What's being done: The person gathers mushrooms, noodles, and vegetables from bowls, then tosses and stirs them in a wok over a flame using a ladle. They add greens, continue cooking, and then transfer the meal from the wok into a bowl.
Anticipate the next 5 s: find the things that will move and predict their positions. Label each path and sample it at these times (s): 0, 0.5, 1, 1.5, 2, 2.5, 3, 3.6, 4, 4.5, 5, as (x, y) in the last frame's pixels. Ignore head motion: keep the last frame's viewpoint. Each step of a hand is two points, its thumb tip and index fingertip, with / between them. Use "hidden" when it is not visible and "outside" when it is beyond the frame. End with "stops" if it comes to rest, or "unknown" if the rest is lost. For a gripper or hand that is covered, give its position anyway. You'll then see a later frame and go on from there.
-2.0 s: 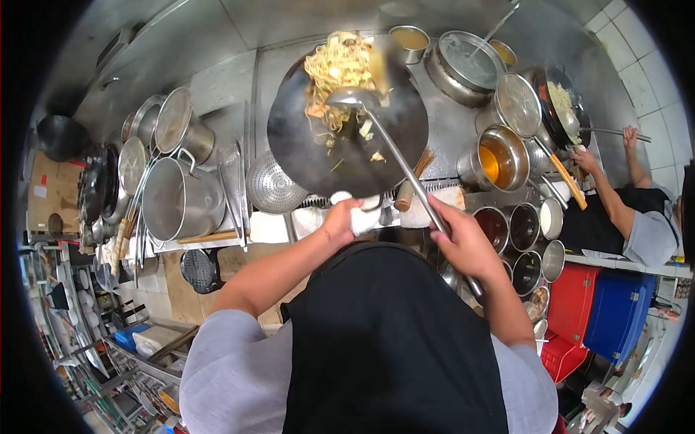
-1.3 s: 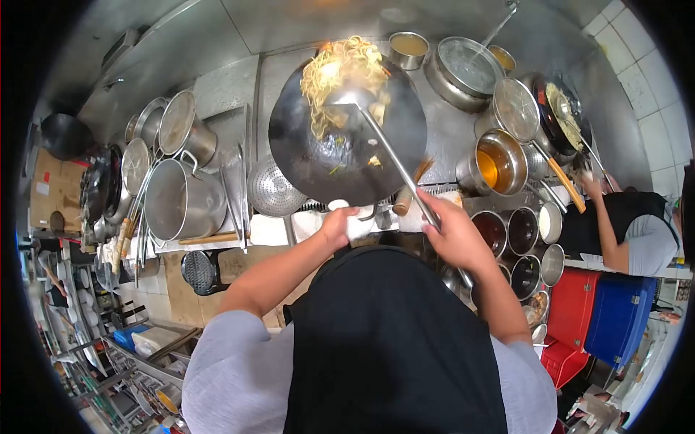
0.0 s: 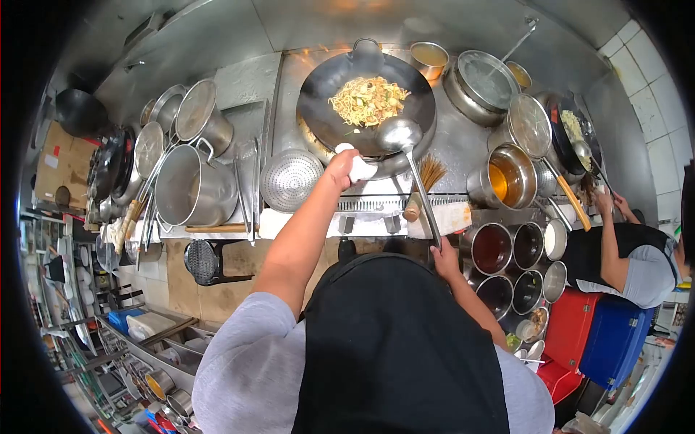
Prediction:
black wok: (366, 105) (366, 104) (367, 104) (365, 102) (362, 102) (363, 106) (361, 105) (362, 103) (362, 103) (363, 135) (362, 137)
long-handled steel ladle: (418, 184) (417, 183) (417, 183) (418, 184) (425, 159) (419, 150) (409, 165) (388, 136) (439, 165) (432, 221) (398, 175)
white folded cloth: (358, 165) (357, 165) (357, 166) (357, 166) (358, 165) (359, 165) (360, 166) (359, 166) (362, 164) (369, 203) (367, 226)
stir-fried noodles with vegetables: (369, 101) (369, 101) (369, 101) (369, 101) (363, 103) (359, 110) (353, 111) (359, 117) (368, 116) (364, 133) (372, 81)
left hand: (358, 151)/(361, 155) (358, 152)/(361, 155) (357, 151)/(361, 155) (356, 151)/(361, 155) (357, 151)/(360, 154) (357, 151)/(360, 154) (358, 151)/(361, 153) (358, 151)/(361, 153) (363, 150)/(364, 152) (367, 187)/(376, 188) (367, 211)/(374, 209)
right hand: (433, 248)/(437, 237) (430, 247)/(435, 240) (430, 248)/(435, 240) (430, 252)/(435, 244) (430, 207)/(436, 183) (429, 192)/(431, 164) (420, 207)/(418, 180) (417, 171)/(408, 142) (453, 232)/(457, 200) (483, 284)/(463, 246) (424, 233)/(419, 195)

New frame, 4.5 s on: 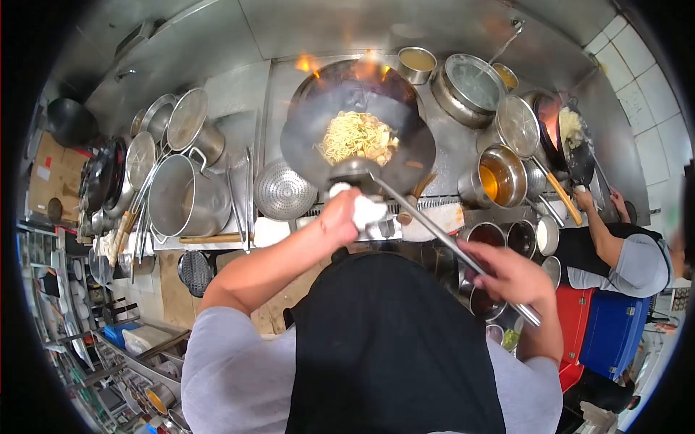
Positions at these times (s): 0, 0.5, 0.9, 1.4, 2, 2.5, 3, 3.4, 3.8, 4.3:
black wok: (357, 141) (356, 143) (358, 128) (353, 133) (356, 128) (354, 111) (354, 111) (354, 111) (356, 109) (359, 139)
long-handled steel ladle: (429, 222) (393, 180) (396, 194) (420, 217) (407, 192) (424, 154) (418, 149) (393, 154) (429, 180) (430, 224)
white folded cloth: (365, 208) (362, 231) (363, 193) (361, 207) (355, 205) (348, 200) (315, 226) (332, 210) (351, 174) (367, 206)
stir-fried noodles with vegetables: (357, 139) (365, 88) (374, 140) (362, 142) (363, 100) (353, 114) (353, 114) (362, 121) (358, 120) (361, 127)
left hand: (362, 192)/(371, 192) (362, 216)/(369, 214) (359, 179)/(365, 181) (356, 193)/(363, 192) (352, 193)/(364, 192) (337, 178)/(355, 181) (299, 211)/(323, 210) (315, 192)/(337, 192) (342, 150)/(354, 157) (363, 190)/(373, 190)
right hand: (481, 280)/(460, 245) (421, 235)/(415, 197) (432, 241)/(419, 211) (461, 285)/(451, 245) (430, 253)/(429, 219) (417, 190)/(423, 166) (418, 178)/(423, 158) (431, 188)/(421, 166) (441, 240)/(445, 211) (478, 283)/(462, 246)

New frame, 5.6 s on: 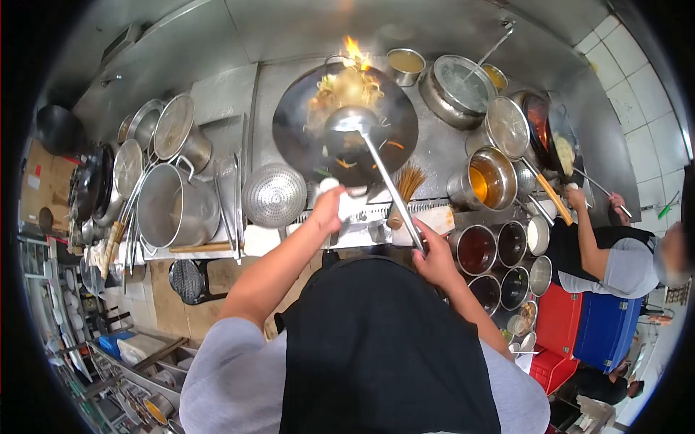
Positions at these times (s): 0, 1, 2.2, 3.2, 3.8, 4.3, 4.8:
long-handled steel ladle: (388, 182) (394, 138) (423, 201) (401, 204) (411, 217) (395, 198) (408, 154)
white folded cloth: (349, 202) (334, 191) (342, 177) (354, 198) (357, 202) (347, 200) (339, 222)
stir-fried noodles with vegetables: (345, 98) (344, 115) (359, 127) (348, 130) (345, 137) (347, 105) (347, 111)
left hand: (347, 188)/(354, 189) (328, 172)/(336, 175) (341, 159)/(347, 164) (348, 184)/(357, 184) (351, 185)/(361, 187) (345, 187)/(355, 185) (327, 199)/(349, 203)
right hand: (418, 251)/(417, 220) (390, 162)/(397, 143) (440, 259)/(439, 220) (425, 242)/(412, 212) (445, 267)/(430, 236) (425, 257)/(417, 220) (406, 185)/(410, 160)

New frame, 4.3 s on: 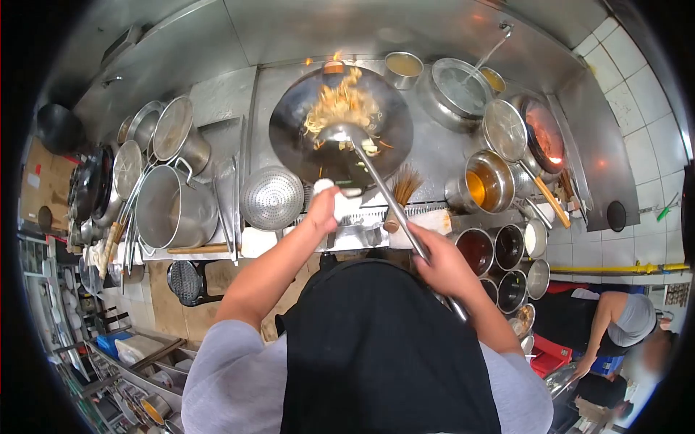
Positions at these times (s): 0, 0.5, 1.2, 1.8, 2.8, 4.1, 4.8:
black wok: (341, 129) (339, 117) (339, 117) (344, 115) (345, 134) (343, 138) (340, 118)
long-handled steel ladle: (390, 201) (404, 157) (372, 145) (419, 194) (411, 208) (393, 183) (411, 145)
white folded cloth: (343, 203) (335, 225) (319, 214) (342, 181) (350, 213) (345, 224) (334, 226)
stir-fried noodles with vegetables: (343, 109) (344, 114) (334, 123) (353, 131) (344, 134) (351, 97) (339, 118)
left hand: (342, 190)/(351, 188) (323, 202)/(345, 205) (302, 196)/(323, 195) (337, 162)/(346, 166) (346, 197)/(356, 196) (345, 207)/(352, 205) (324, 205)/(342, 207)
right hand: (419, 259)/(412, 223) (402, 189)/(406, 164) (387, 169)/(386, 149) (439, 250)/(438, 219) (437, 271)/(433, 235) (411, 230)/(409, 199) (403, 179)/(412, 157)

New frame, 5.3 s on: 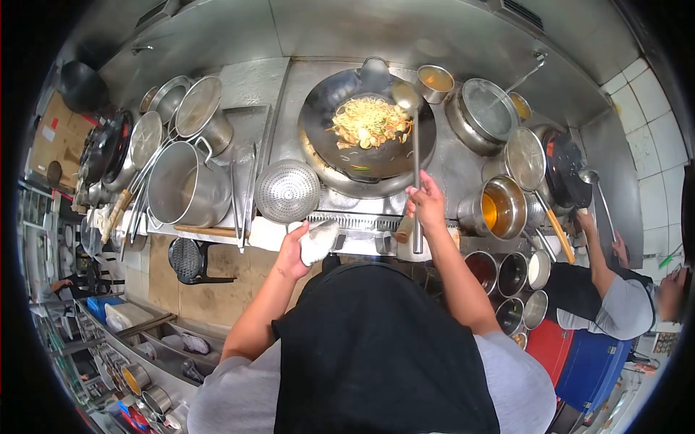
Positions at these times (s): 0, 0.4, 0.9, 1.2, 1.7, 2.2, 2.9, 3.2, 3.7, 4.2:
black wok: (368, 124) (368, 124) (368, 124) (372, 124) (378, 139) (369, 141) (370, 134) (371, 122) stops
long-handled steel ladle: (417, 165) (429, 164) (420, 188) (436, 213) (432, 239) (415, 217) (411, 211) (425, 200) (413, 167) (395, 174)
white folded cloth: (317, 241) (318, 239) (335, 221) (357, 185) (370, 202) (362, 220) (358, 210) (359, 195) (312, 235) (333, 215)
stir-fried noodles with vegetables: (369, 123) (369, 123) (379, 140) (386, 146) (389, 149) (381, 129) (385, 115) (381, 124) (368, 123) (379, 135)
left hand: (307, 221)/(327, 223) (307, 219)/(329, 220) (324, 197)/(343, 201) (356, 166)/(360, 170) (369, 188)/(376, 190) (364, 208)/(368, 207) (360, 200)/(369, 197) (353, 173)/(368, 180) (298, 215)/(323, 219) (319, 193)/(340, 197)
right hand: (414, 191)/(422, 172) (435, 195)/(436, 176) (463, 244)/(455, 220) (445, 273)/(450, 244) (459, 294)/(452, 262) (440, 280)/(436, 246) (436, 281)/(435, 245) (442, 251)/(441, 225) (422, 208)/(422, 186) (423, 215)/(416, 193)

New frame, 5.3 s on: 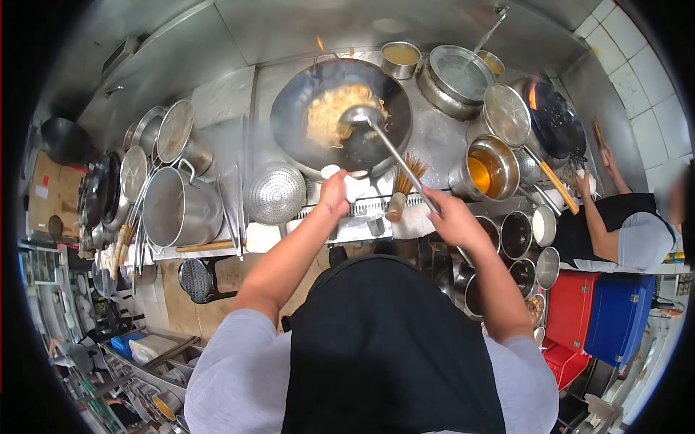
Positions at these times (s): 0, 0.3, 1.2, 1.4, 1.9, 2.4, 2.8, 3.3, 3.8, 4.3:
black wok: (341, 118) (339, 131) (343, 126) (344, 121) (329, 124) (390, 187) (366, 332) outside outside outside
long-handled steel ladle: (405, 170) (399, 169) (412, 203) (410, 187) (390, 176) (377, 276) (320, 391) outside outside outside
white folded cloth: (350, 186) (353, 219) (348, 204) (345, 188) (312, 198) (324, 258) (286, 315) (305, 400) (356, 403) (370, 398)
stir-fried noodles with vegetables: (341, 115) (330, 96) (345, 125) (345, 119) (331, 123) (390, 158) (354, 327) outside outside outside
left hand: (345, 171)/(353, 171) (349, 202)/(357, 200) (344, 189)/(354, 189) (339, 173)/(348, 174) (319, 183)/(328, 184) (331, 248)/(335, 243) (296, 314)/(300, 313) (319, 406)/(322, 404) (371, 409)/(376, 408) (385, 403)/(389, 402)
right hand: (433, 215)/(425, 188) (435, 240)/(432, 208) (453, 255)/(440, 225) (443, 230)/(429, 201) (383, 250)/(397, 220) (351, 307)/(377, 287) (312, 413)/(313, 400) outside outside outside

